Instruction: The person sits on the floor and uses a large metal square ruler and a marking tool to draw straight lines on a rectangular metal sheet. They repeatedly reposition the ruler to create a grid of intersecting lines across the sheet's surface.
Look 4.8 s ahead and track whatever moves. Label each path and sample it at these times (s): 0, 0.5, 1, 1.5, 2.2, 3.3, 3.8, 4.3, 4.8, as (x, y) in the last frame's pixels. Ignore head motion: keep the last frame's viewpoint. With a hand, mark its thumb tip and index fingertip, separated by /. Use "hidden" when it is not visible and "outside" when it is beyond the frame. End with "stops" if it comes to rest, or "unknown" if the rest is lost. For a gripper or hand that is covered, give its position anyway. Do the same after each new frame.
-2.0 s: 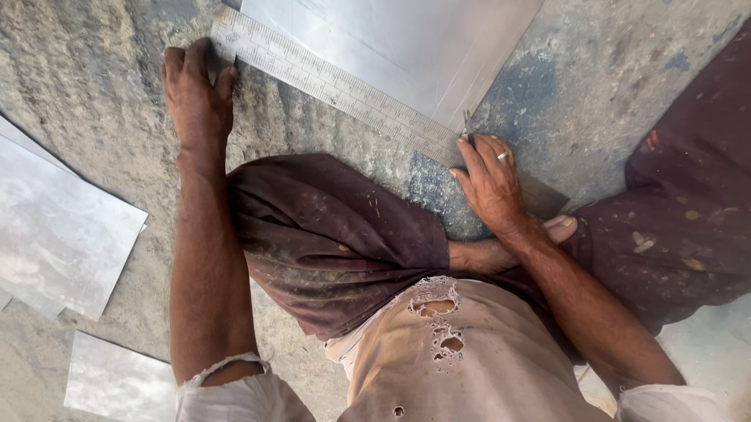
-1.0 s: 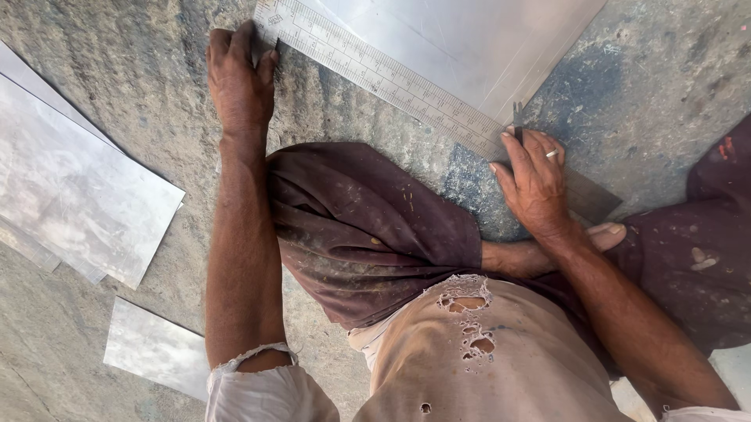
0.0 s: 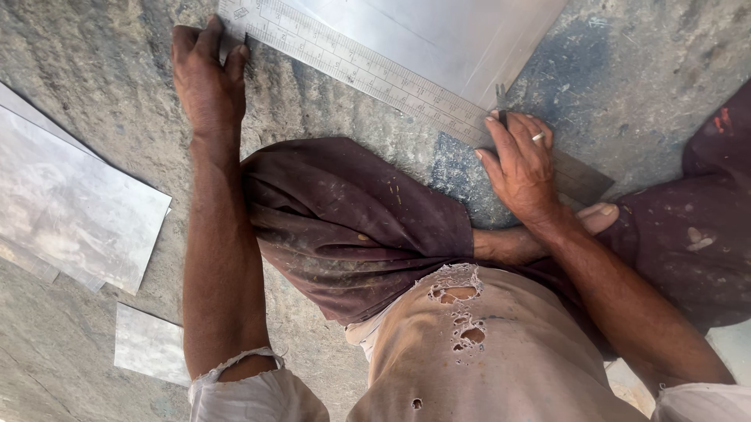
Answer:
L-shaped steel square ruler: (370, 71) (369, 70) (370, 72) (370, 70) (368, 70) (380, 69) (386, 72) (385, 63) (381, 68)
black two-pronged marking tool: (502, 107) (501, 103) (495, 105) (491, 105) (491, 105) (496, 102) (468, 22) outside outside
left hand: (246, 49)/(216, 22) (244, 49)/(214, 20) (244, 48)/(216, 21) (242, 49)/(213, 21) (243, 50)/(214, 20) (276, 41)/(248, 4) (347, 52)/(244, 3) (357, 45)/outside (353, 46)/outside
right hand: (478, 155)/(489, 119) (478, 151)/(488, 115) (477, 150)/(486, 114) (476, 149)/(484, 114) (477, 147)/(484, 116) (480, 146)/(488, 111) (478, 41)/(475, 34) outside (372, 21)/outside

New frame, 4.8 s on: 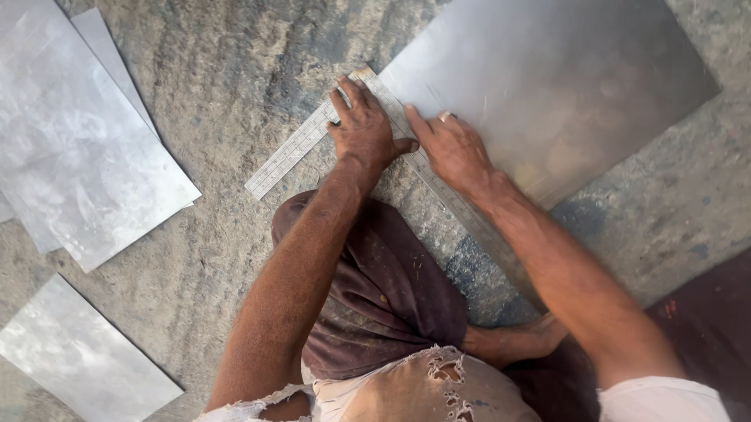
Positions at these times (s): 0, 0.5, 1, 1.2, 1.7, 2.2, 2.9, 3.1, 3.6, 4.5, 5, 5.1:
L-shaped steel square ruler: (432, 173) (424, 177) (423, 176) (417, 183) (409, 180) (407, 176) (407, 178) (409, 177) (414, 181) stops
black two-pronged marking tool: (404, 107) (509, 247) (502, 236) (497, 244) (492, 246) (495, 246) (498, 243) (503, 241) stops
left hand: (419, 150)/(361, 84) (400, 152)/(336, 81) (318, 114)/(330, 85) (312, 123)/(315, 87) (317, 128)/(306, 97) (318, 125)/(309, 99) (316, 124)/(309, 95) (318, 122)/(310, 94) (323, 120)/(312, 90) stops
right hand: (437, 138)/(414, 107) (536, 284)/(518, 252) (505, 267)/(507, 240) (493, 265)/(495, 246) (469, 272)/(487, 247) stops

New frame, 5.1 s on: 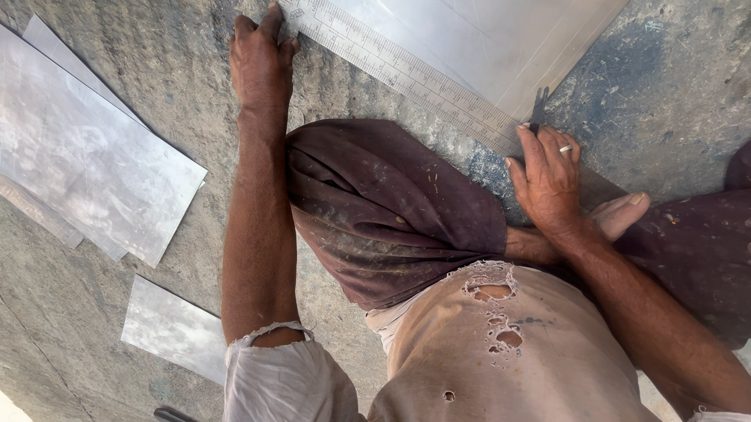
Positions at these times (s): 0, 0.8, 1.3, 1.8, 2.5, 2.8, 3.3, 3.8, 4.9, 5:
L-shaped steel square ruler: (415, 77) (411, 78) (407, 77) (412, 77) (414, 76) (411, 79) (408, 88) (416, 92) (421, 94) (423, 93)
black two-pronged marking tool: (537, 114) (533, 115) (526, 115) (535, 112) (537, 110) (534, 114) (533, 129) (545, 133) (555, 117) (583, 83)
left hand: (294, 44)/(277, 10) (293, 45)/(276, 13) (339, 56)/(261, 10) (346, 57)/(267, 7) (348, 54)/(271, 9) (350, 55)/(266, 7) (343, 75)/(261, 22) (348, 80)/(276, 46) (351, 68)/(284, 29) (352, 67)/(286, 29)
right hand: (507, 163)/(522, 129) (508, 162)/(520, 128) (502, 161)/(516, 130) (507, 162)/(522, 127) (508, 160)/(522, 125) (507, 162)/(520, 126) (506, 172)/(519, 136) (514, 176)/(526, 141) (529, 155)/(534, 126) (569, 124)/(576, 92)

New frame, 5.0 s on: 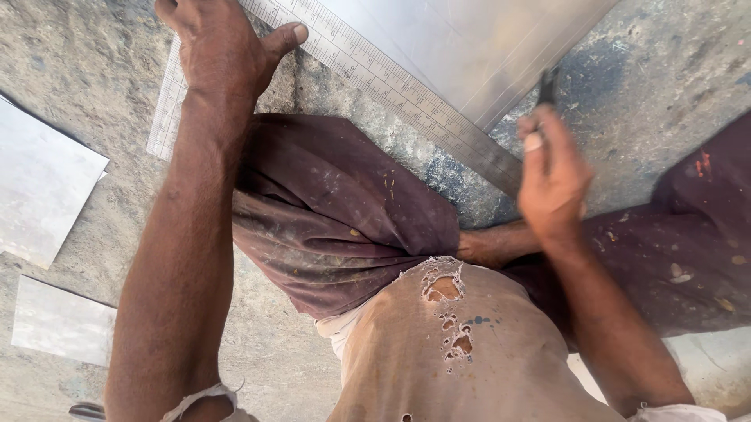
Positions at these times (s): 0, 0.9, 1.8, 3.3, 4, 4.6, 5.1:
L-shaped steel square ruler: (378, 77) (390, 57) (367, 68) (367, 77) (379, 76) stops
black two-pronged marking tool: (546, 96) outside (472, 118) (475, 125) (494, 123) (502, 125) (502, 125)
left hand: (296, 40)/outside (323, 12)/outside (329, 46)/outside (332, 58)/outside (339, 58)/outside (353, 53)/outside (353, 55)/outside
right hand: (528, 137)/(538, 105) outside (442, 153)/(462, 122) (444, 162)/(463, 131) (455, 163)/(474, 133) (459, 162)/(479, 130) (461, 160)/(478, 133)

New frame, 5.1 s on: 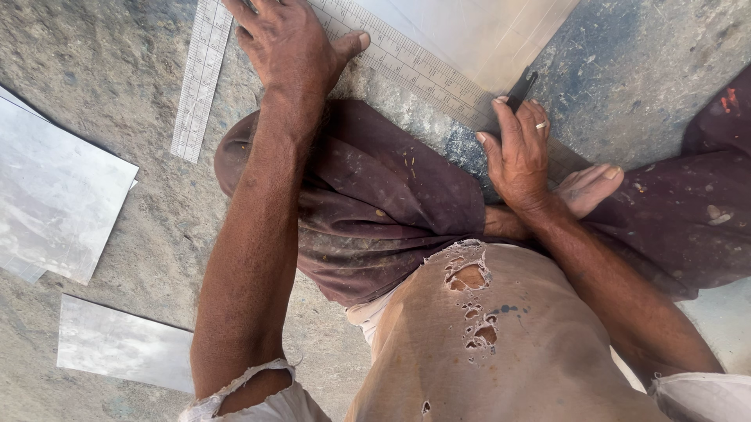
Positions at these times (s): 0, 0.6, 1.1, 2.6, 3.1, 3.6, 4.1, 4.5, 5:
L-shaped steel square ruler: (392, 55) (393, 55) (391, 55) (378, 48) (384, 54) (392, 62) (384, 57) (382, 57) (375, 54)
black two-pronged marking tool: (519, 93) (527, 82) (524, 86) (518, 92) outside outside outside (512, 115) (505, 100)
left hand: (363, 42)/outside (364, 43)/outside (364, 44)/outside (312, 28)/outside (361, 46)/outside (368, 43)/outside (362, 42)/outside (350, 44)/outside (314, 43)/outside
right hand: (480, 135)/(495, 103) (480, 134)/(501, 97) (479, 134)/(498, 99) (479, 138)/(497, 103) outside outside (369, 0)/outside (552, 144)/(524, 111) (514, 112)/(519, 99)

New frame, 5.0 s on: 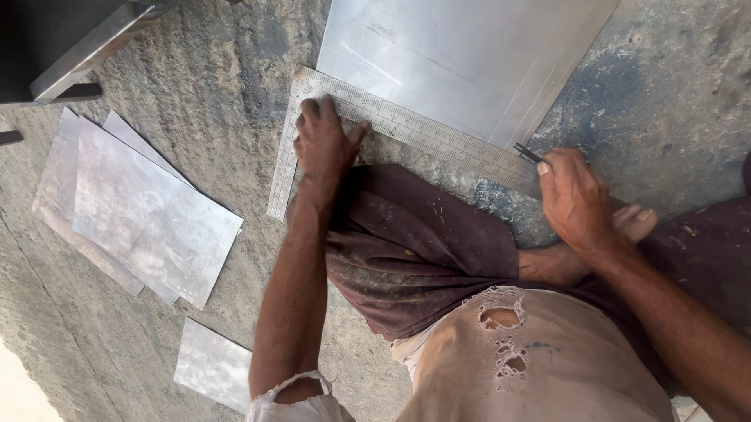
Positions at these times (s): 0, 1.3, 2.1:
left hand: (368, 127)/(323, 97) (308, 113)/(290, 91) (305, 115)/(287, 93)
right hand: (541, 166)/(545, 154) (510, 204)/(516, 170) (507, 205)/(512, 173)

